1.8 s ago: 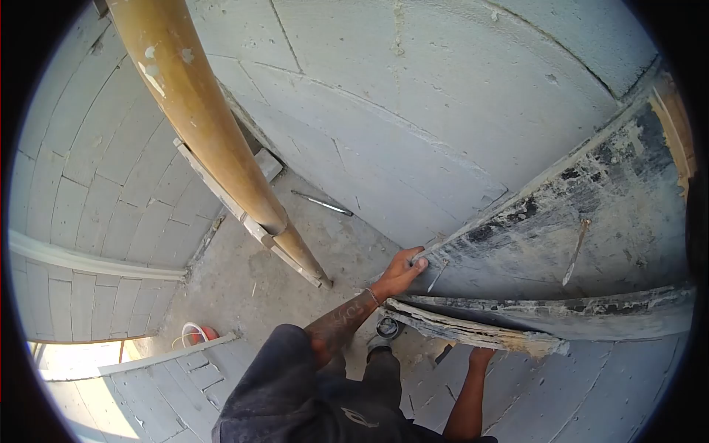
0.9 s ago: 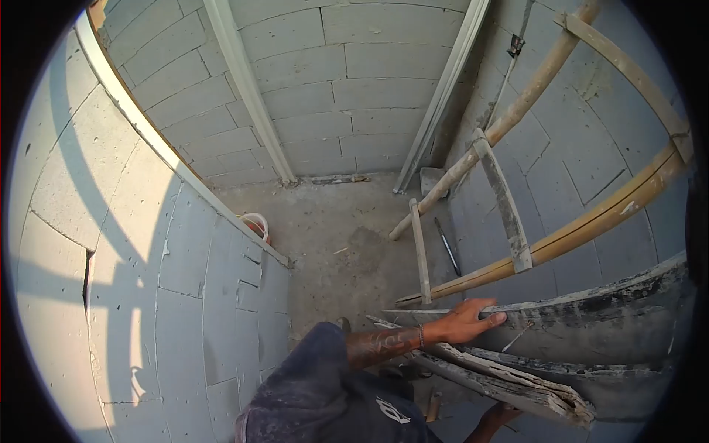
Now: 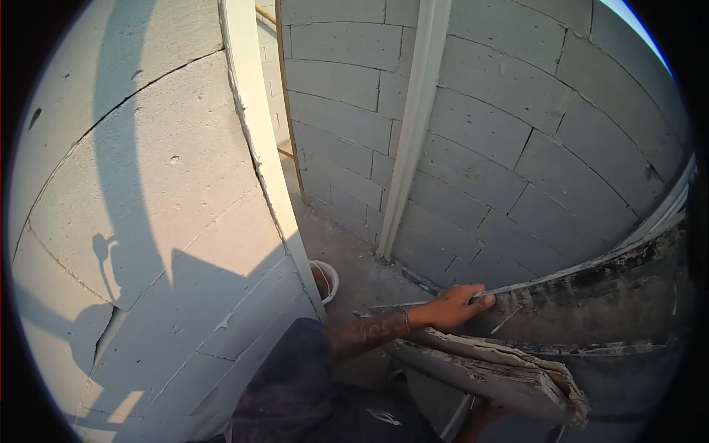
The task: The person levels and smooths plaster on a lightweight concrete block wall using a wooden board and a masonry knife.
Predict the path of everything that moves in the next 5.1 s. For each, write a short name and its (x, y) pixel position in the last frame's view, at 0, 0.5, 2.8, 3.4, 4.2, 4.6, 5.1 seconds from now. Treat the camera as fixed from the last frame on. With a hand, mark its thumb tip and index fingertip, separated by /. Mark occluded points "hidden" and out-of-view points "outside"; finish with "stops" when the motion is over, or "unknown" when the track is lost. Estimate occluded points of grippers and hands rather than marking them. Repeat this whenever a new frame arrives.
bundle of cement-stained plywood boards: (548, 349) (471, 252) (322, 91) (259, 88) (234, 98) (236, 89) (249, 75)
left hand: (480, 267)/(466, 277) (338, 148)/(359, 173) (282, 108)/(289, 113) (272, 133)/(274, 137) (260, 138)/(260, 141) (258, 128)/(258, 130) (263, 109)/(263, 109)
right hand: (502, 359)/(519, 355) (409, 325)/(453, 338) (307, 160)/(316, 170) (281, 129)/(295, 129) (267, 112)/(272, 107) (263, 91)/(269, 87) (264, 73)/(273, 67)

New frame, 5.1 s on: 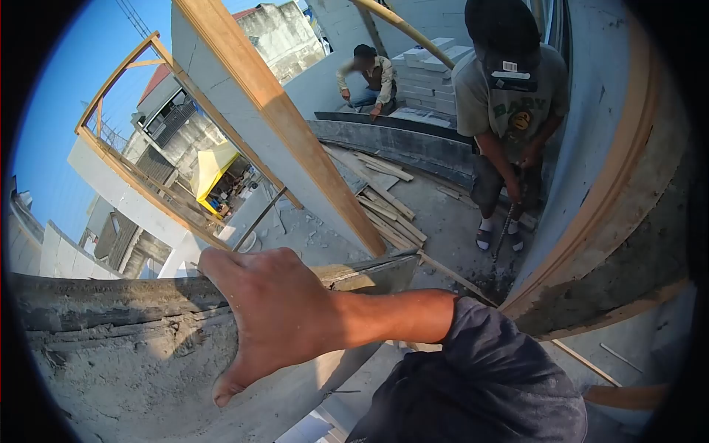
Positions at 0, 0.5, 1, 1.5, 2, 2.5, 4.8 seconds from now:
bundle of cement-stained plywood boards: (166, 354) (196, 202) (286, 74) (375, 80) (345, 134) (285, 151) (360, 149)
left hand: (326, 368)/(320, 357) (259, 279)/(254, 267) (325, 191)/(318, 179) (382, 150)/(377, 146) (386, 177)/(385, 176) (377, 191)/(373, 184) (347, 305)/(346, 308)
right hand: (229, 395)/(226, 277) (236, 190)/(255, 134) (371, 87)/(370, 74) (423, 101)/(413, 109) (412, 128)/(408, 136) (360, 118)/(360, 123) (385, 150)/(390, 151)

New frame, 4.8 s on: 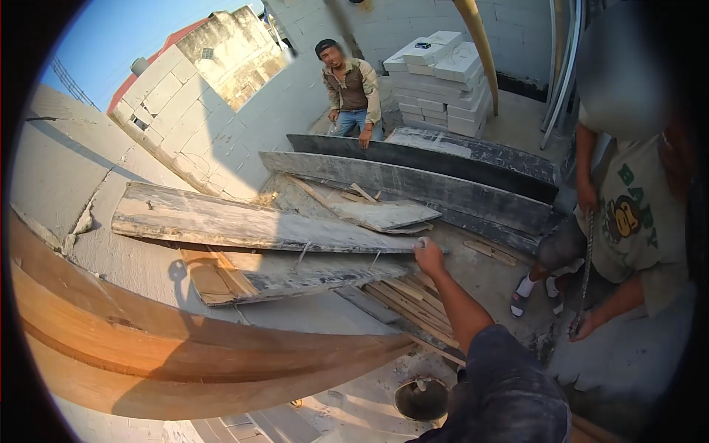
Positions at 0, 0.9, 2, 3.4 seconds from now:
left hand: outside/(386, 442) (425, 385)/(423, 384) (532, 439)/(531, 433) unknown
right hand: (412, 245)/(419, 241) outside outside unknown

